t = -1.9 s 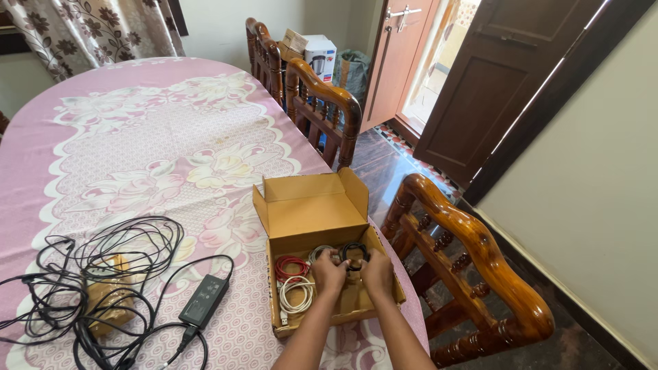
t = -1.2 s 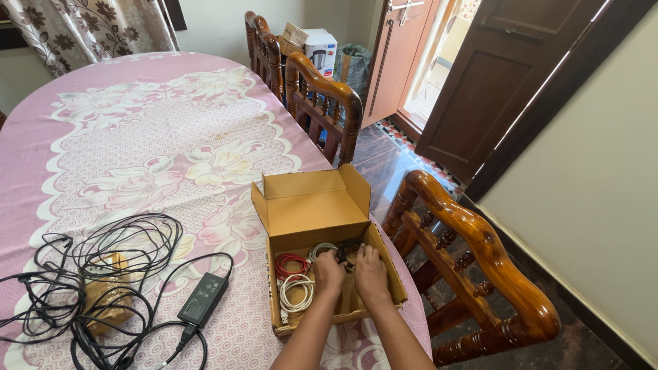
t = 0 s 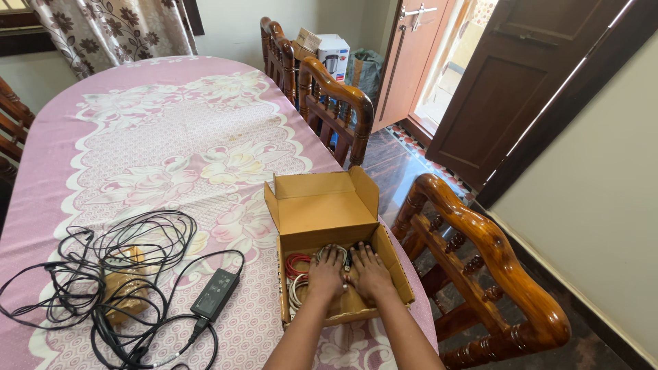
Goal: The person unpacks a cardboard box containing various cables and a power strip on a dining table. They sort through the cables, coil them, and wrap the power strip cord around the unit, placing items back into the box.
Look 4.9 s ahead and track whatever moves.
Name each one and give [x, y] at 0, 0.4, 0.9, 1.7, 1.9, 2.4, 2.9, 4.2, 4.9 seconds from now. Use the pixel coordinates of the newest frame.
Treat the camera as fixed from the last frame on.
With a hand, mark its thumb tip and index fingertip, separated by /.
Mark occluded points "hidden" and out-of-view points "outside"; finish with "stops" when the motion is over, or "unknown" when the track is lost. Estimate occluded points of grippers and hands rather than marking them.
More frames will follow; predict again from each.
black audio cable with red and white plugs: hidden outside outside outside outside outside [60, 283] [193, 200] [163, 227]
left hand: [345, 280]/[339, 251] [320, 260]/[317, 238] [212, 275]/[202, 245] outside/[17, 353] outside/[12, 363] outside outside/[13, 325] [93, 278]/[107, 287] [86, 267]/[105, 281]
right hand: [346, 275]/[354, 247] [349, 271]/[354, 244] [242, 271]/[242, 239] [60, 362]/[58, 342] outside outside [14, 293]/[17, 287] [228, 188]/[215, 184] [176, 232]/[163, 233]

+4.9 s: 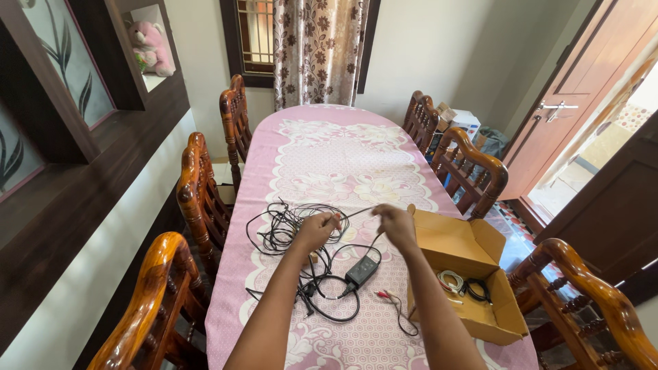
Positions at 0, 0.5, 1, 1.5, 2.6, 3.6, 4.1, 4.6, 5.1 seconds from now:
black audio cable with red and white plugs: [362, 212] [348, 232] [382, 191] [348, 205] [357, 215] [353, 232] [369, 233] [358, 219] [355, 226]
left hand: [340, 216]/[337, 229] [342, 225]/[338, 231] [332, 229]/[330, 238] [353, 204]/[348, 213] [340, 230]/[343, 244] [345, 228]/[357, 218] [362, 242]/[368, 250] [360, 218]/[364, 199] [349, 234]/[355, 209]
right hand: [382, 215]/[373, 213] [360, 231]/[361, 206] [422, 172]/[411, 173] [351, 215]/[347, 217] [372, 213]/[370, 221] [354, 248]/[355, 244] [376, 232]/[377, 232] [359, 243]/[358, 242] [365, 242]/[364, 242]

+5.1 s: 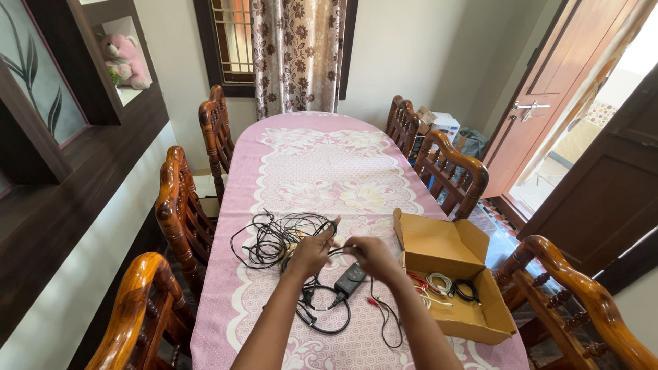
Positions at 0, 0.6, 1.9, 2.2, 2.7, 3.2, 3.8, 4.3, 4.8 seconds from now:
black audio cable with red and white plugs: [334, 238] [345, 240] [350, 239] [338, 228] [335, 233] [348, 245] [330, 220] [343, 243] [348, 252]
left hand: [333, 243]/[338, 217] [347, 236]/[359, 235] [344, 234]/[360, 239] [337, 221]/[347, 207] [341, 234]/[344, 218] [350, 243]/[359, 252] [334, 214]/[335, 197] [353, 243]/[350, 250] [350, 245]/[356, 257]
right hand: [349, 250]/[348, 250] [353, 238]/[352, 242] [365, 233]/[362, 235] [341, 255]/[342, 258] [344, 256]/[348, 254] [361, 239]/[363, 239] [340, 264]/[336, 261] [353, 247]/[355, 245] [358, 240]/[361, 235]

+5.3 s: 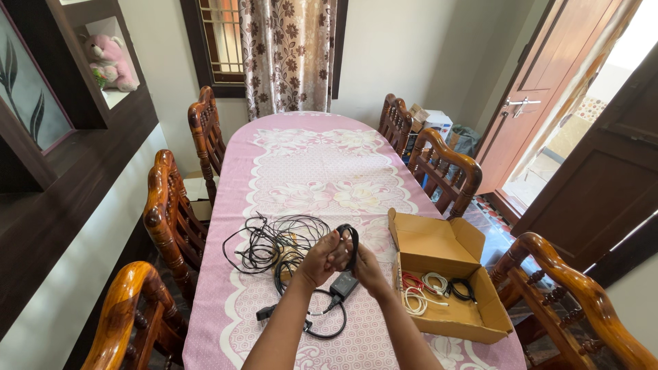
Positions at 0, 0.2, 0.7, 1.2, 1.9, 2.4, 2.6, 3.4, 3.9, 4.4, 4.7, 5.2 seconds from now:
black audio cable with red and white plugs: [347, 246] [344, 243] [327, 234] [345, 257] [351, 259] [355, 259] [358, 257] [361, 255] [363, 253] [359, 255] stops
left hand: [334, 230]/[347, 240] [330, 226]/[348, 230] [340, 229]/[341, 220] [354, 254]/[351, 266] [352, 249]/[355, 253] [352, 247]/[349, 248] [356, 246]/[355, 246] [355, 238]/[354, 241] [357, 234]/[358, 234] [359, 236]/[360, 238] [357, 238]/[358, 242] [354, 239]/[355, 248]
right hand: [350, 246]/[342, 252] [347, 251]/[341, 256] [335, 271]/[335, 268] [357, 255]/[357, 250] [356, 250]/[357, 252] [359, 249]/[368, 251] [361, 248]/[370, 251] [369, 244]/[359, 241] [369, 249]/[361, 249] [375, 245]/[366, 253] [374, 247]/[365, 256] [366, 264]/[361, 243]

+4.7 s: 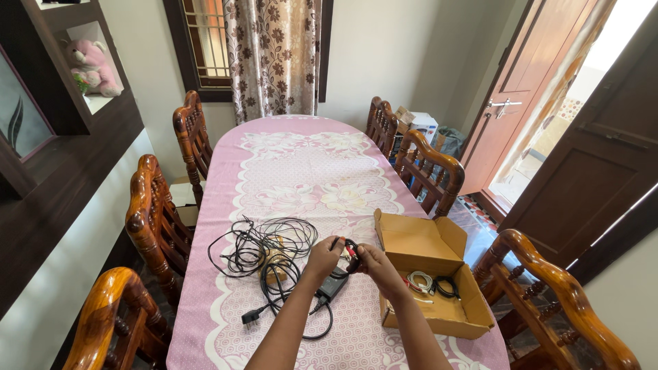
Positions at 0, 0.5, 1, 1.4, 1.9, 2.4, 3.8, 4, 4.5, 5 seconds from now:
black audio cable with red and white plugs: [345, 257] [345, 260] [352, 266] [353, 270] [359, 272] [370, 270] [433, 269] [435, 273] [435, 279] [437, 287]
left hand: [343, 239]/[345, 243] [340, 240]/[342, 249] [350, 249]/[349, 248] [360, 267]/[349, 261] [362, 258]/[355, 266] [373, 266]/[364, 259] [438, 265]/[427, 256] [438, 268]/[428, 261] [430, 274]/[426, 275] [430, 282]/[430, 285]
right hand: [360, 248]/[351, 257] [351, 265]/[346, 244] [365, 247]/[366, 246] [371, 245]/[368, 254] [368, 257]/[360, 252] [382, 246]/[376, 253] [449, 263]/[447, 259] [452, 267]/[451, 263] [450, 273]/[449, 271] [450, 284]/[450, 283]

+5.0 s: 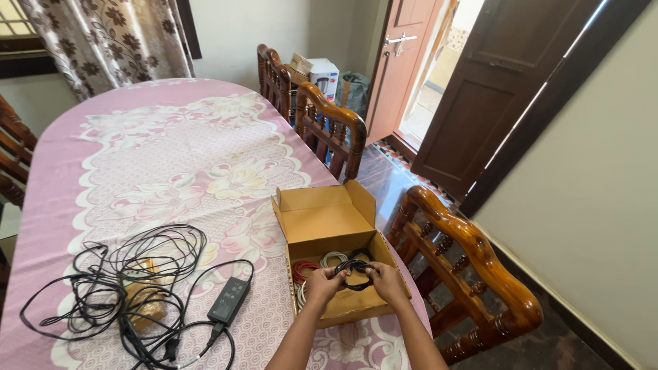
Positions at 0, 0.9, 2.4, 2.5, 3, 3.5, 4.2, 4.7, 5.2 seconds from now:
black audio cable with red and white plugs: [355, 274] [324, 262] [366, 284] [367, 285] [367, 287] [368, 288] [360, 297] stops
left hand: [346, 271]/[346, 274] [312, 265]/[302, 247] [357, 289]/[355, 276] [359, 289]/[357, 278] [354, 281]/[357, 282] [358, 288]/[358, 281] [342, 287]/[354, 262] [259, 271]/[255, 242] [143, 310]/[131, 276]
right hand: [367, 268]/[368, 265] [336, 255]/[337, 256] [379, 272]/[377, 273] [378, 273]/[376, 275] [384, 289]/[374, 282] [376, 297]/[378, 287] [374, 281]/[375, 276] [297, 256]/[301, 237] [197, 289]/[202, 270]

